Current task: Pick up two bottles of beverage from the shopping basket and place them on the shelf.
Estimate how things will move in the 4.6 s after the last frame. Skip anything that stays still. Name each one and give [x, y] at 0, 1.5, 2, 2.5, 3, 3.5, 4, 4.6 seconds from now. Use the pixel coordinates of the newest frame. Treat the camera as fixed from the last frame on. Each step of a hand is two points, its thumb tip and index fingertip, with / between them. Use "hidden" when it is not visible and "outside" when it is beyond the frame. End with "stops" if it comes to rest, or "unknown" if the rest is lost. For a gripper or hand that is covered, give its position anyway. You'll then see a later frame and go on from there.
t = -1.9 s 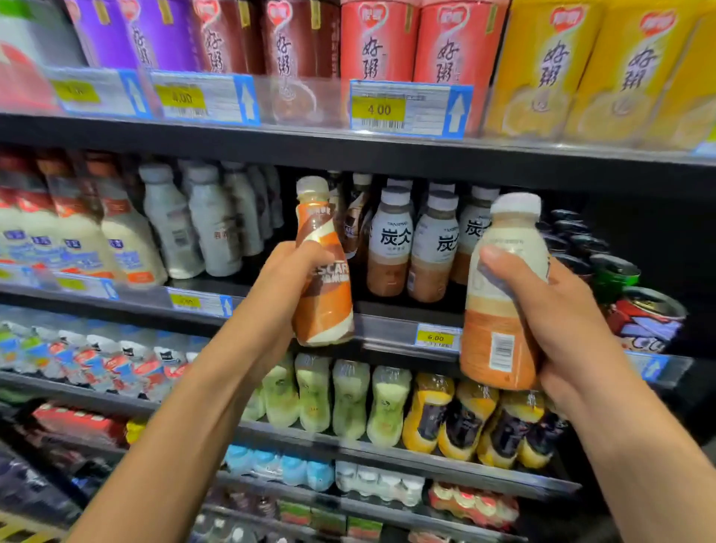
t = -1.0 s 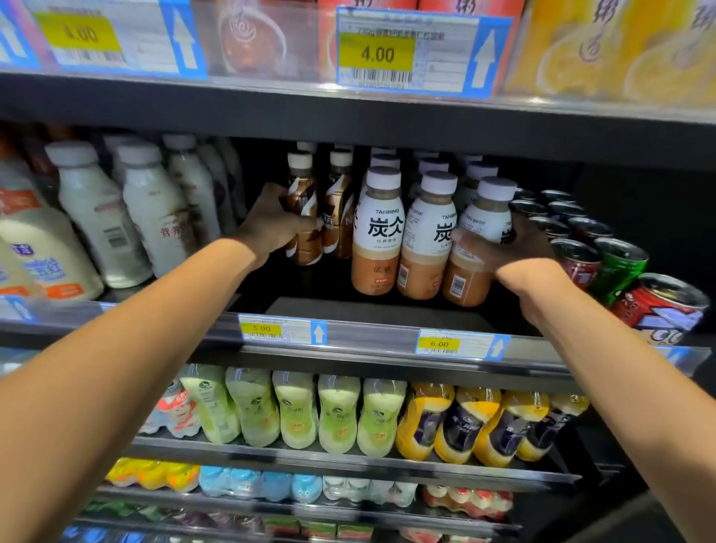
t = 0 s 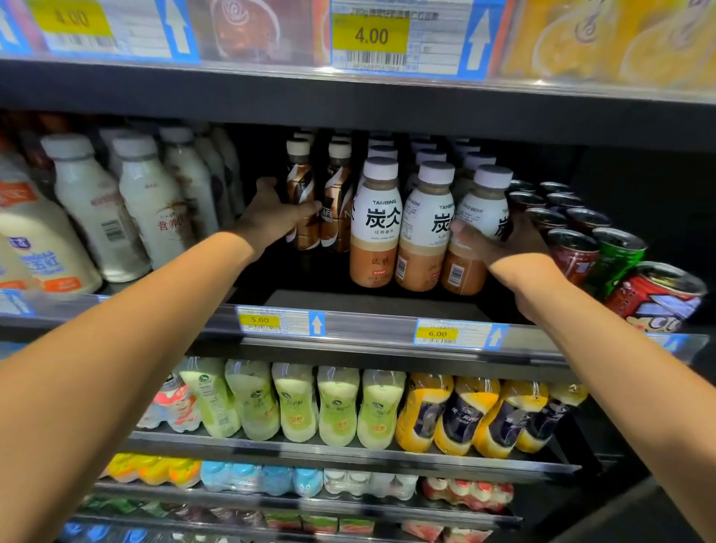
left hand: [318, 202]/[282, 186] outside outside outside outside outside outside outside
right hand: [449, 218]/[481, 208] outside outside outside outside outside outside outside

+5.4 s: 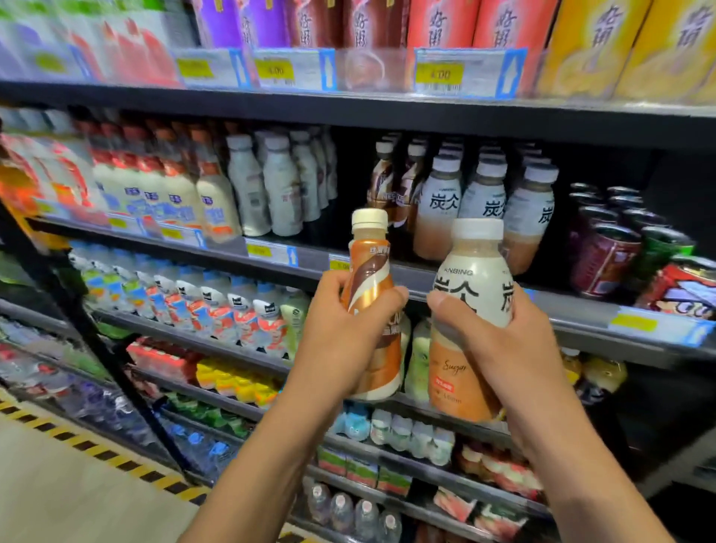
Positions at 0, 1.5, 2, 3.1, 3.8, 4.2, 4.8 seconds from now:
brown Nescafe coffee bottle: [371, 305] [401, 203] [401, 198] [403, 196] hidden hidden hidden
white and orange Tanbing coffee bottle: [471, 320] [431, 221] [430, 220] [425, 217] [471, 250] stops
left hand: [404, 287]/[379, 286] [416, 204]/[401, 188] [414, 201]/[403, 189] [402, 187]/[392, 187] outside/[663, 474] outside outside
right hand: [433, 300]/[446, 286] [405, 217]/[429, 226] [403, 215]/[435, 230] [412, 209]/[454, 224] outside outside outside

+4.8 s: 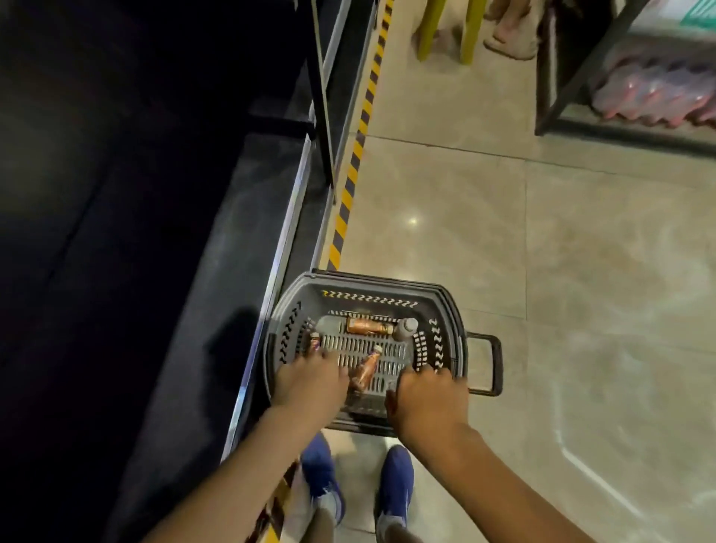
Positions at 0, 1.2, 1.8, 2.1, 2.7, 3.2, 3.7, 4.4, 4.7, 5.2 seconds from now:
purple Nescafe coffee bottle: [314, 344] [341, 361] [351, 355] hidden hidden hidden hidden hidden hidden hidden
purple Nescafe coffee bottle: [365, 371] [377, 351] [457, 315] hidden hidden hidden hidden hidden hidden hidden
left hand: [349, 362]/[336, 364] [353, 358]/[346, 357] [391, 317]/[367, 299] unknown
right hand: [398, 407]/[408, 375] [366, 350]/[377, 348] [411, 308]/[443, 289] unknown

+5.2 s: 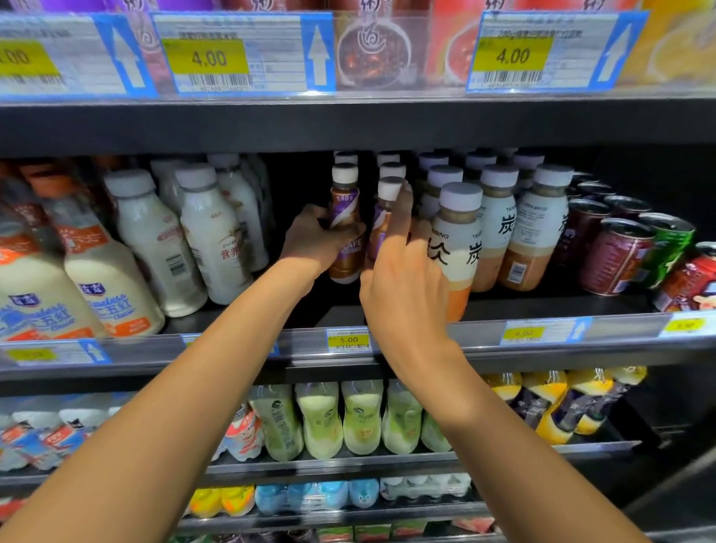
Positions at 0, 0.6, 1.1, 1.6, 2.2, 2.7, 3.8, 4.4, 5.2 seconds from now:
purple Nescafe coffee bottle: [346, 224] [348, 223] [390, 208] stops
purple Nescafe coffee bottle: [385, 231] [389, 230] [398, 240] stops
left hand: [363, 227]/[338, 215] [363, 223]/[340, 219] [499, 291]/[482, 340] outside outside outside outside outside outside
right hand: [382, 265]/[399, 234] [386, 277]/[401, 251] [538, 354]/[537, 378] outside outside outside outside outside outside

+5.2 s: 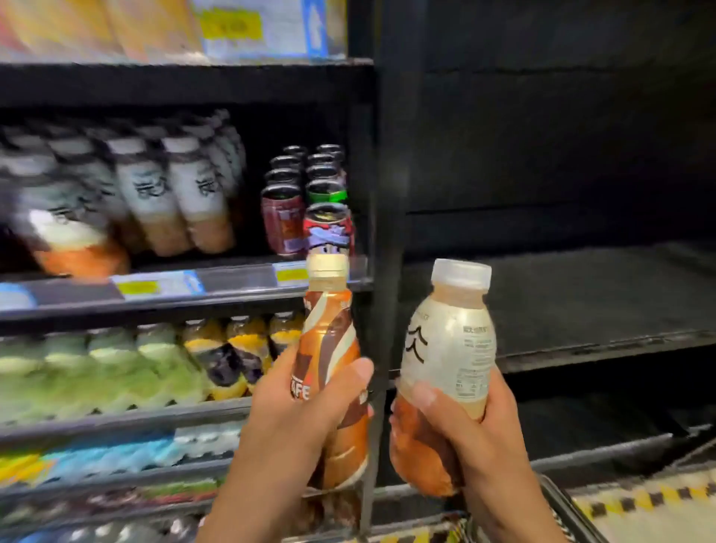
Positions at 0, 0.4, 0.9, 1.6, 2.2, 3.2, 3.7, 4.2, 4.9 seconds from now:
white and orange Tanbing coffee bottle: [62, 218] [62, 218] [62, 218] [62, 218] [62, 218] [113, 216] [130, 215] [140, 215] [146, 215]
brown Nescafe coffee bottle: [332, 373] outside outside outside stops
white and orange Tanbing coffee bottle: [444, 377] [85, 369] [73, 224] [150, 215] [138, 216] [187, 215] [201, 214] [198, 213] [205, 213]
left hand: [381, 375]/[364, 353] outside outside [21, 230]/outside [10, 220]/outside [133, 238]/[86, 227] [137, 240]/[110, 227] [145, 243]/[123, 214] [149, 242]/[130, 214]
right hand: [405, 397]/[421, 347] outside/[74, 337] [1, 235]/[51, 207] [94, 232]/[152, 216] [94, 230]/[157, 213] [167, 233]/[195, 195] [179, 236]/[210, 184] [170, 235]/[207, 181] [177, 238]/[213, 183]

